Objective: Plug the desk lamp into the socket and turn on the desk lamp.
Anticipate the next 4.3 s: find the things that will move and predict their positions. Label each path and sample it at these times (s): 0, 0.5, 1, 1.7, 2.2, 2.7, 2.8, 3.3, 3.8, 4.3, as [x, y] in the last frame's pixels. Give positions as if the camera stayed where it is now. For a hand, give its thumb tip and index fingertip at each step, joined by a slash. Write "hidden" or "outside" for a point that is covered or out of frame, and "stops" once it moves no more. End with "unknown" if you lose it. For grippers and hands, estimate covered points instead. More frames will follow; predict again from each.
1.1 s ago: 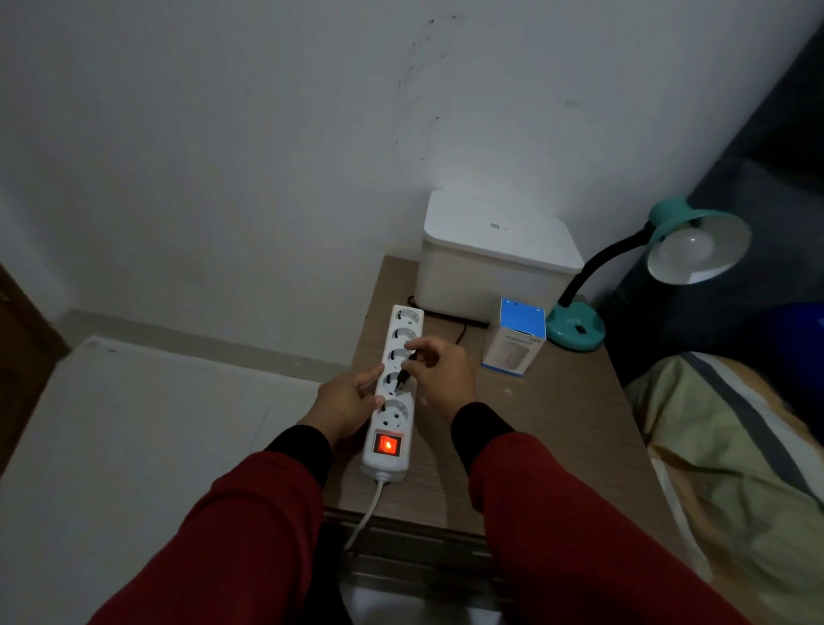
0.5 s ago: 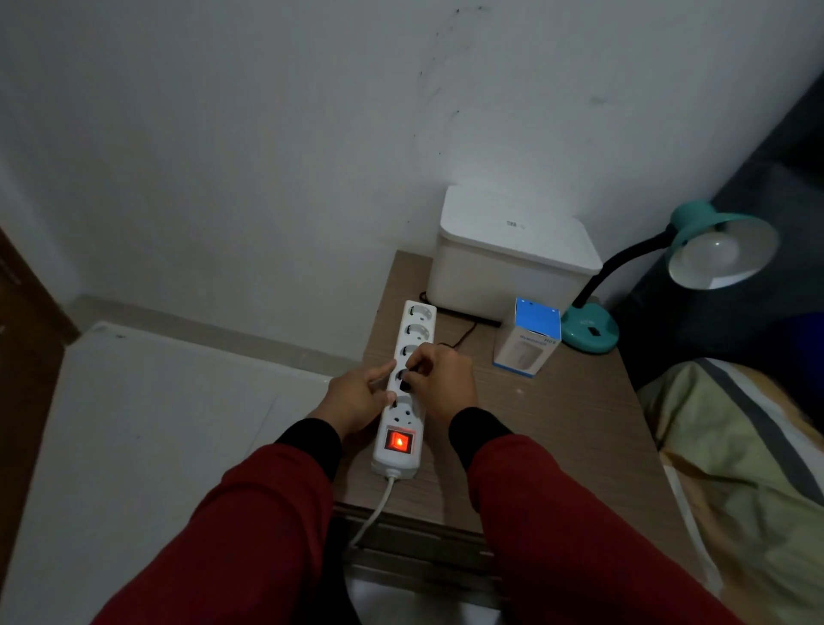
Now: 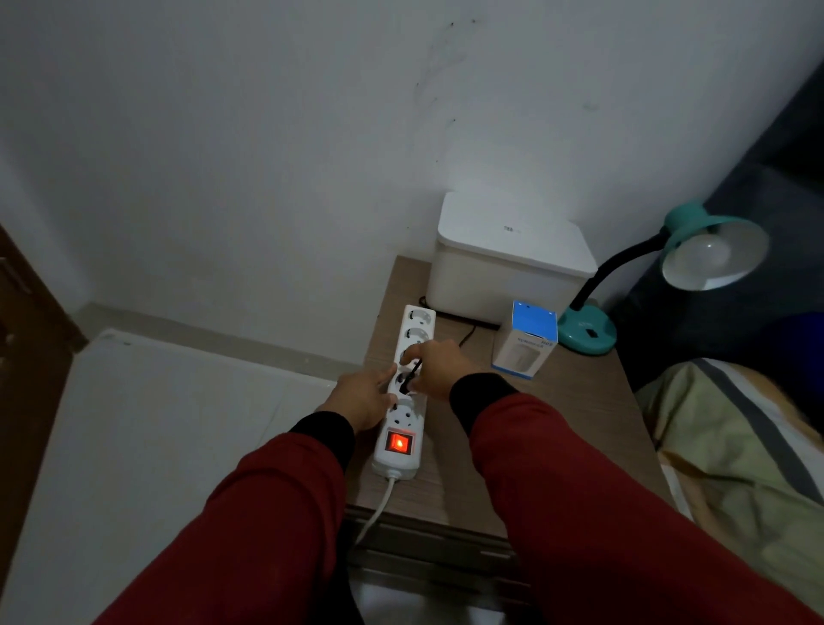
left hand: [396, 391]/[392, 362] [410, 345]/[381, 337] [493, 261]/[472, 249] [613, 324]/[594, 315] [588, 366]/[577, 336] [588, 360]/[572, 335] [586, 363]/[573, 334] [584, 364]/[573, 333] [588, 360]/[574, 332] [590, 359]/[576, 330]
right hand: [410, 383]/[403, 360] [464, 359]/[477, 344] [596, 306]/[616, 300] [641, 346]/[641, 347] [599, 351]/[598, 331] [600, 348]/[595, 336] [599, 351]/[599, 346] stops

